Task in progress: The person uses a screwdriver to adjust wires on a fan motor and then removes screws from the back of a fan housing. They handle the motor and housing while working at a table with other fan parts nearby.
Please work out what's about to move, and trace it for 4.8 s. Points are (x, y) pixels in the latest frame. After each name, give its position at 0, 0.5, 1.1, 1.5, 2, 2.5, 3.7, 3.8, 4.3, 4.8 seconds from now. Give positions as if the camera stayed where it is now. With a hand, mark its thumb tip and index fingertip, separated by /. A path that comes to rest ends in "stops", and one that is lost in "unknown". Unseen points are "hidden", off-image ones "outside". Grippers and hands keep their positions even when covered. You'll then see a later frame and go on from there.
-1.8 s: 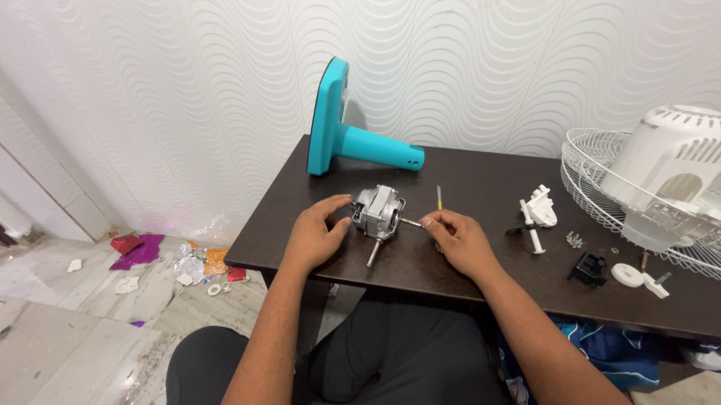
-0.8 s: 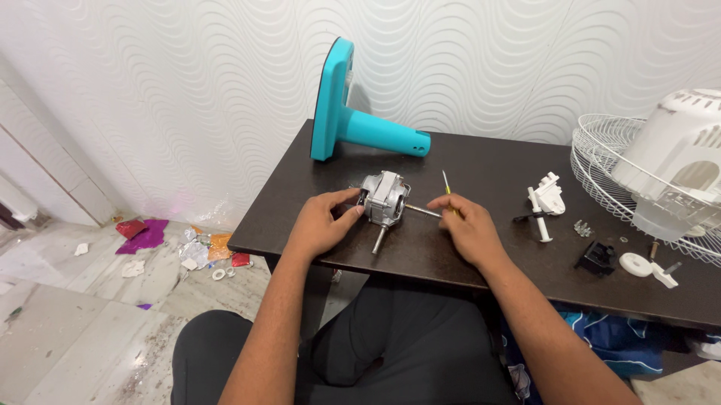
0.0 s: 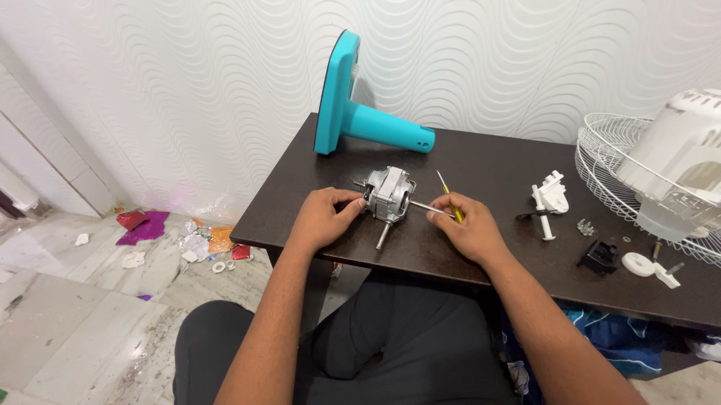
left hand: (361, 203)/(359, 198) (361, 203)/(361, 196) (361, 204)/(359, 197) (362, 204)/(359, 196) (362, 205)/(359, 197) (361, 205)/(360, 197) (361, 211)/(356, 209) (355, 203)/(352, 195) (371, 221)/(365, 189) (368, 218)/(364, 188)
right hand: (431, 218)/(434, 213) (440, 206)/(439, 208) (436, 208)/(436, 219) (432, 216)/(437, 215) (435, 204)/(433, 222) (440, 226)/(432, 207) (436, 204)/(436, 214) stops

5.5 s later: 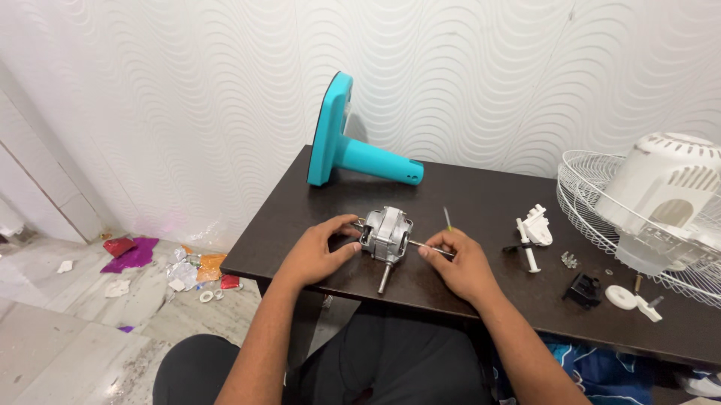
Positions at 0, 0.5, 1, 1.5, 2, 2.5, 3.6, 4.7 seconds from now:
silver fan motor: (386, 234) (384, 232) (386, 231) (388, 230) (401, 237) (450, 223) (469, 196) (462, 200)
yellow-handled screwdriver: (451, 230) (450, 230) (452, 233) (464, 227) (453, 232) (479, 218) hidden (450, 223)
teal fan base with black underside: (338, 138) (338, 138) (338, 138) (338, 138) (338, 138) (338, 138) (334, 140) (354, 153)
left hand: (357, 248)/(354, 216) (356, 249)/(356, 217) (354, 250)/(358, 220) (352, 252)/(357, 221) (352, 253)/(355, 227) (405, 244)/(401, 216) (332, 181)/(302, 159) (347, 171)/(314, 163)
right hand: (423, 251)/(431, 251) (423, 254)/(428, 253) (421, 251)/(431, 248) (436, 258)/(436, 240) (414, 257)/(422, 233) (450, 237)/(452, 211) (446, 228)/(460, 209) (443, 222)/(444, 206)

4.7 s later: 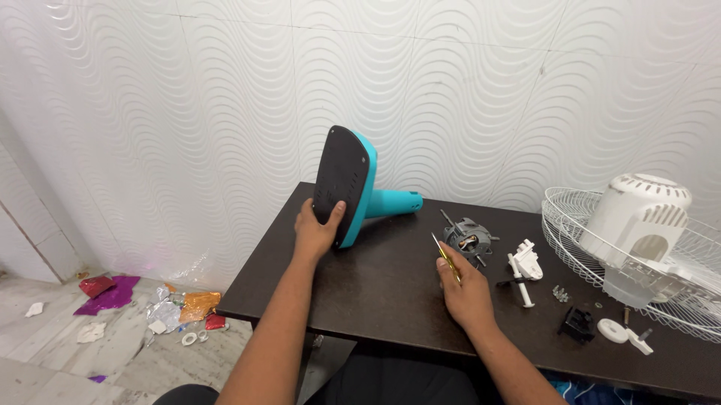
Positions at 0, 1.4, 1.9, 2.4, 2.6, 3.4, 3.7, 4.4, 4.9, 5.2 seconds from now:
yellow-handled screwdriver: (447, 259) (457, 270) (450, 254) (353, 254) (357, 260) (356, 265) (356, 269) (351, 266) stops
teal fan base with black underside: (349, 188) (406, 218) (354, 211) (354, 203) stops
small metal screw: hidden (368, 275) (322, 260) (326, 258) (327, 257) (334, 255) stops
left hand: (344, 206)/(310, 198) (371, 236)/(364, 220) (331, 219)/(318, 203) (336, 214)/(317, 212) (336, 218)/(328, 223) (339, 218)/(330, 223) stops
right hand: (441, 258)/(441, 242) (438, 271)/(439, 257) (445, 265)/(456, 249) (359, 258)/(357, 260) (366, 260)/(362, 265) (366, 260)/(361, 271) (363, 264)/(363, 267) (357, 269)/(357, 258) (358, 272)/(357, 263) (355, 273)/(355, 264)

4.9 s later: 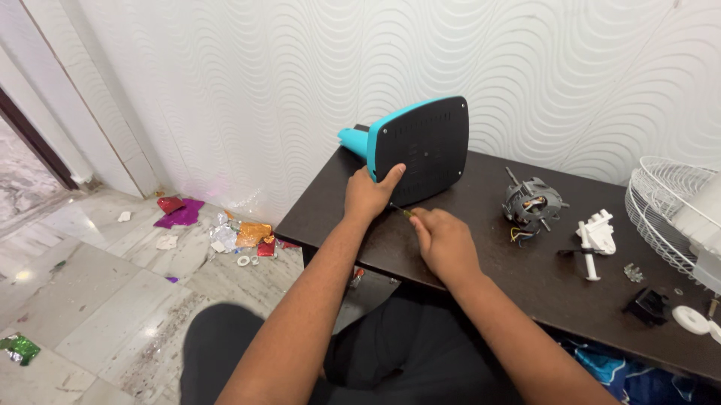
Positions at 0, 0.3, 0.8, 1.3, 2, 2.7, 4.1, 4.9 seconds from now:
yellow-handled screwdriver: (410, 214) (405, 212) (413, 214) (414, 213) (411, 214) (415, 212) (420, 215) (431, 208)
right hand: (413, 220)/(412, 212) (410, 220)/(410, 212) (411, 215)/(418, 213) (416, 210)/(418, 214) (414, 215)/(421, 213) (418, 209)/(424, 213) (422, 210)/(422, 212) (428, 208)/(425, 202)

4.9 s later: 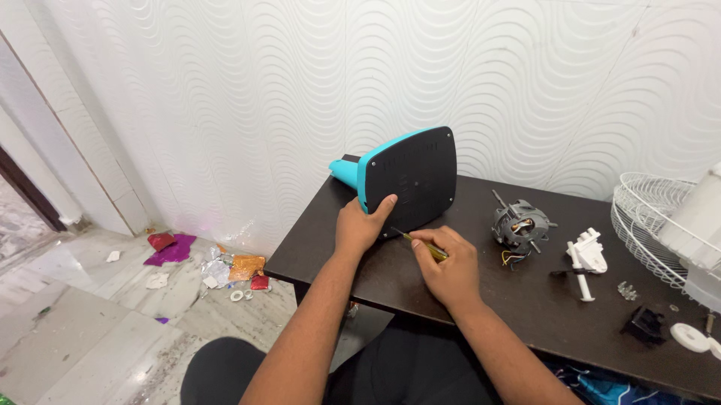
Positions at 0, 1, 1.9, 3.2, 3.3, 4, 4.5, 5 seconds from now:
yellow-handled screwdriver: (420, 243) (396, 265) stops
teal fan base with black underside: (409, 182) (436, 194) stops
left hand: (395, 199)/(379, 207) (416, 222)/(400, 221) (412, 222)/(399, 219) (415, 220)/(399, 218) (416, 220)/(401, 218) (413, 221)/(396, 221) stops
right hand: (417, 242)/(415, 236) (404, 254)/(411, 252) (403, 253)/(411, 255) (401, 256)/(413, 256) (403, 252)/(414, 258) (403, 255)/(413, 257) stops

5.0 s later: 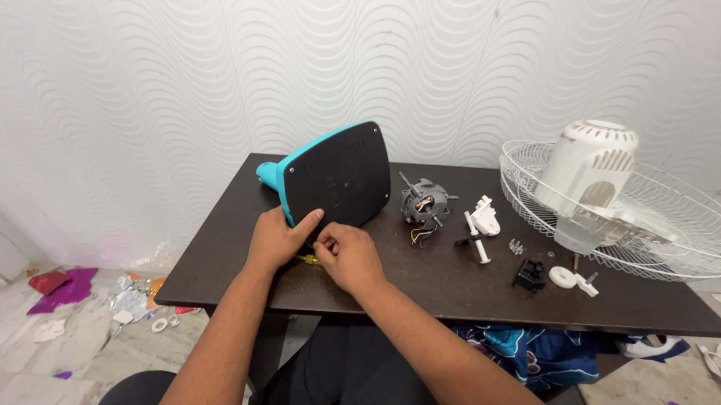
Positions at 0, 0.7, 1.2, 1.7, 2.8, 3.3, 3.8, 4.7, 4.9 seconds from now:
right hand: (317, 248)/(323, 246) (325, 251)/(328, 246) (326, 248)/(329, 246) (383, 244)/(383, 235) (554, 256)/(552, 254) (533, 260)/(535, 257) (534, 266)/(536, 258) stops

